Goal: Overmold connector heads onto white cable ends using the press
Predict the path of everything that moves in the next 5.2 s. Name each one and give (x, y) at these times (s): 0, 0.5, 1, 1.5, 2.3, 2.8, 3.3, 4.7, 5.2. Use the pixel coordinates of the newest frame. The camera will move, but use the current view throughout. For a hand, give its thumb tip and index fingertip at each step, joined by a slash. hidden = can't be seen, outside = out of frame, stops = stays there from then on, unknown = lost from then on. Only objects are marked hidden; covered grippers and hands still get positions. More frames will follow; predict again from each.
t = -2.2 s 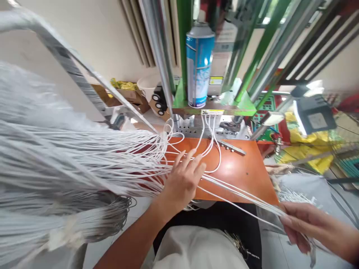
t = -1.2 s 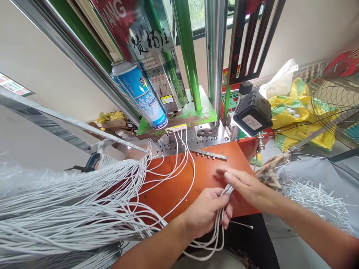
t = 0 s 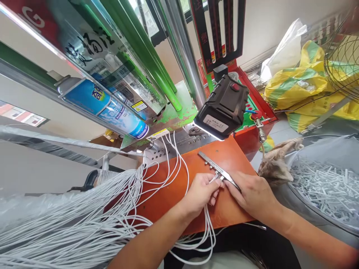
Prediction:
metal jig bar with pegs: (220, 171) (222, 169) (219, 172) (221, 171) (222, 169) (222, 170) (222, 172) (203, 172) (203, 172)
small bunch of white cables: (207, 210) (206, 206) (209, 209) (211, 208) (207, 208) (208, 207) (209, 209) (204, 200) (204, 200)
left hand: (226, 178)/(224, 188) (217, 171)/(215, 181) (223, 172)/(221, 184) (222, 169)/(221, 181) (205, 169)/(209, 174) (214, 166)/(214, 176) (215, 165)/(214, 176) (165, 134)/(174, 138) (165, 134)/(175, 137)

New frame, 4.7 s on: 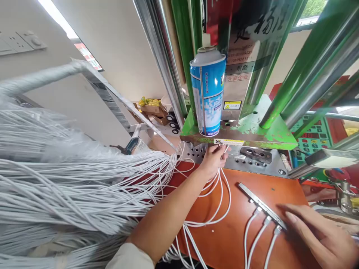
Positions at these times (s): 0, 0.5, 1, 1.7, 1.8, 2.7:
metal jig bar with pegs: hidden hidden hidden (239, 164) (257, 164) (259, 185)
small bunch of white cables: (219, 169) (222, 160) (223, 159) (238, 205) (243, 211) (257, 249)
left hand: (228, 143)/(230, 149) (227, 142)/(231, 148) (228, 135)/(227, 143) (240, 192)/(242, 201) (242, 201)/(244, 211) (252, 255)/(248, 260)

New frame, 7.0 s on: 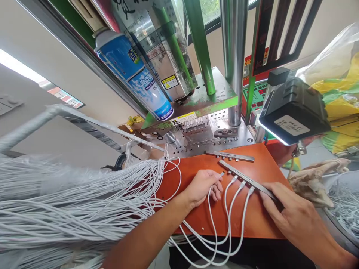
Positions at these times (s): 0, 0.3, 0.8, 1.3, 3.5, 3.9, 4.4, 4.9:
small bunch of white cables: (229, 211) (232, 211) (233, 215) (232, 218) (199, 149) (193, 151) (193, 150) (197, 154)
left hand: (224, 174)/(222, 180) (232, 175)/(226, 182) (228, 175)/(227, 184) (227, 177)/(227, 187) (188, 130)/(192, 130) (188, 133)/(188, 141) (180, 138)/(181, 144) (192, 136)/(196, 129)
right hand: (261, 195)/(258, 191) (261, 195)/(258, 195) (262, 196)/(259, 194) (262, 197)/(261, 197) (199, 114)/(201, 115) (197, 135)/(193, 134) (190, 130)/(194, 132) (200, 136)/(193, 128)

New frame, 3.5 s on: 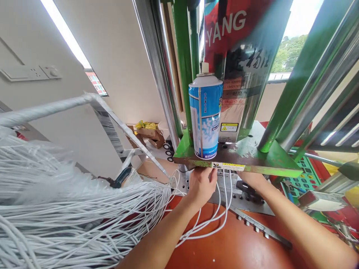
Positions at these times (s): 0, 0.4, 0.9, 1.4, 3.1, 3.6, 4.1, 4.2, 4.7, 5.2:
small bunch of white cables: (223, 200) (218, 202) (218, 200) (221, 209) (221, 199) stops
thick bundle of white cables: hidden hidden hidden hidden (88, 264) (88, 264) (88, 264) (88, 264) outside outside
left hand: (217, 172)/(219, 173) (220, 178)/(216, 188) (207, 180)/(204, 186) (219, 181)/(224, 174) unknown
right hand: (230, 158)/(229, 159) (223, 181)/(217, 176) (216, 172)/(216, 174) (228, 184)/(221, 171) unknown

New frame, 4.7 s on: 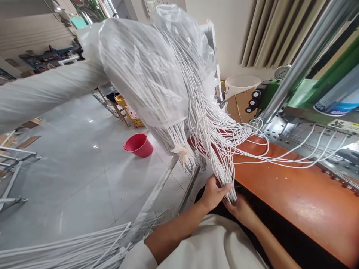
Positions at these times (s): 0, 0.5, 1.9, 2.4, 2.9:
thick bundle of white cables: (213, 153) (239, 167) (249, 166) (280, 185) (298, 181)
left hand: (234, 185)/(228, 177) (269, 205)/(265, 202) (280, 219)/(278, 228) (269, 133)/(262, 142) (262, 119)/(255, 115)
right hand: (223, 198)/(225, 202) (254, 229)/(255, 223) unknown

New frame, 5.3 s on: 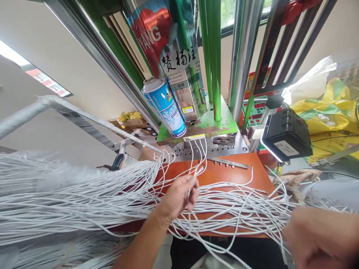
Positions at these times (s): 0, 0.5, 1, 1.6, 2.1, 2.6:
small bunch of white cables: (208, 243) (221, 196) (215, 180) (216, 183) stops
left hand: (201, 178)/(201, 189) (233, 179)/(236, 188) (226, 164)/(222, 168) (231, 169)/(226, 178) (230, 170)/(228, 177) (233, 165)/(227, 176)

